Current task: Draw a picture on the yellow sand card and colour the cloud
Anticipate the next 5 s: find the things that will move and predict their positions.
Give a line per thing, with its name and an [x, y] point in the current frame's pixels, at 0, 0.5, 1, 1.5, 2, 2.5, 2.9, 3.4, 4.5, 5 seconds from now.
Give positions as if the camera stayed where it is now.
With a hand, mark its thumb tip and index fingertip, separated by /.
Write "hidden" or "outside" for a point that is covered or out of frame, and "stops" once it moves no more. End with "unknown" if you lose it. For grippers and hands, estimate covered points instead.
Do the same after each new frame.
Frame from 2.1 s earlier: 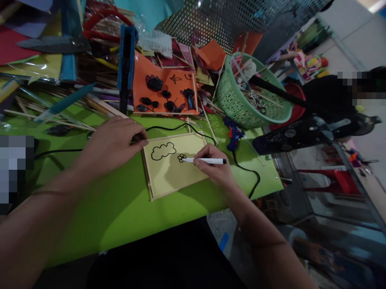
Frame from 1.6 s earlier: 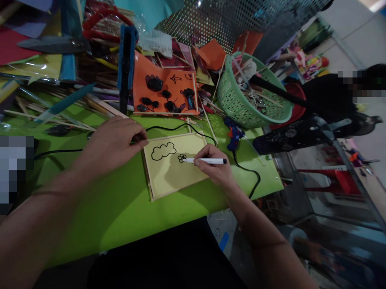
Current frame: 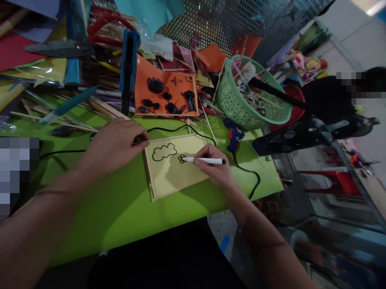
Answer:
white marker pen with black end: [205, 161] [212, 159] [215, 159] stops
right hand: [193, 160]/[198, 159] [202, 157]/[204, 157] [205, 158]/[208, 156] stops

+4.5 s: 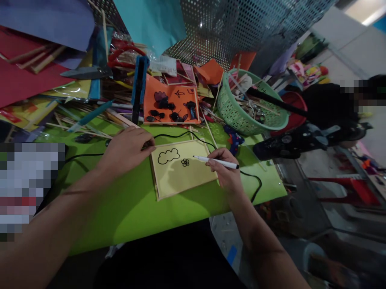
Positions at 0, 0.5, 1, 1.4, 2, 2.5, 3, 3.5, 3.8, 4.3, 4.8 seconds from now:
left hand: [154, 146]/[150, 147] [154, 146]/[150, 147] [154, 146]/[150, 147] [153, 146]/[150, 147] [153, 146]/[150, 148] [152, 146]/[150, 148] [152, 146]/[150, 149] [152, 146]/[150, 149] [152, 146]/[150, 149] [152, 146]/[150, 149] [165, 108]/[166, 104]

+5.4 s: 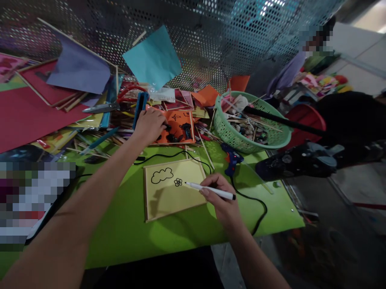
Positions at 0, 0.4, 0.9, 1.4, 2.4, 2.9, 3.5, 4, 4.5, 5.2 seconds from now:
white marker pen with black end: [210, 190] [210, 190] [210, 188] [207, 184] [201, 186] stops
left hand: [165, 125]/[165, 126] [163, 121]/[164, 120] [162, 123]/[165, 122] [147, 158]/[149, 157] [145, 164]/[147, 160] stops
right hand: [201, 189]/[203, 188] [201, 189]/[203, 187] [201, 187]/[203, 185] [198, 184]/[201, 181] [191, 185]/[195, 186] [190, 185]/[195, 185] [190, 186]/[195, 185] [189, 186]/[195, 185] [189, 186]/[195, 186] [191, 188]/[197, 188]

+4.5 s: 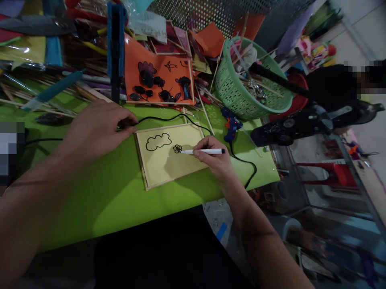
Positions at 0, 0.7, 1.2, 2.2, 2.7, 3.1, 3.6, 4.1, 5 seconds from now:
white marker pen with black end: [203, 152] [205, 152] [210, 155] [207, 151] [204, 151] [203, 151] [203, 152] [205, 154] [211, 153]
right hand: [192, 152]/[197, 151] [193, 153]/[198, 153] [199, 156]/[203, 156] [195, 151]/[199, 151] [193, 151]/[197, 151] [192, 151]/[196, 151] [192, 152]/[196, 153] [193, 155]/[198, 155] [201, 154]/[204, 153]

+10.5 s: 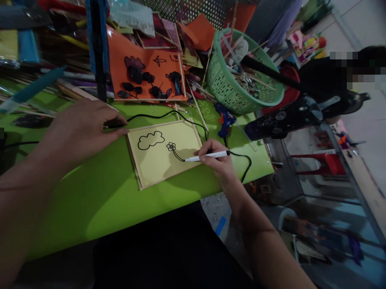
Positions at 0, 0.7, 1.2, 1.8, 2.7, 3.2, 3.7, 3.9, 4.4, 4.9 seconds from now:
right hand: [198, 157]/[201, 156] [196, 157]/[199, 156] [196, 153]/[199, 153] [200, 149]/[203, 150] [199, 154]/[203, 155] [198, 157]/[202, 158] [199, 156]/[202, 156] [198, 157]/[202, 157] [197, 158]/[200, 158] [191, 159]/[195, 159]

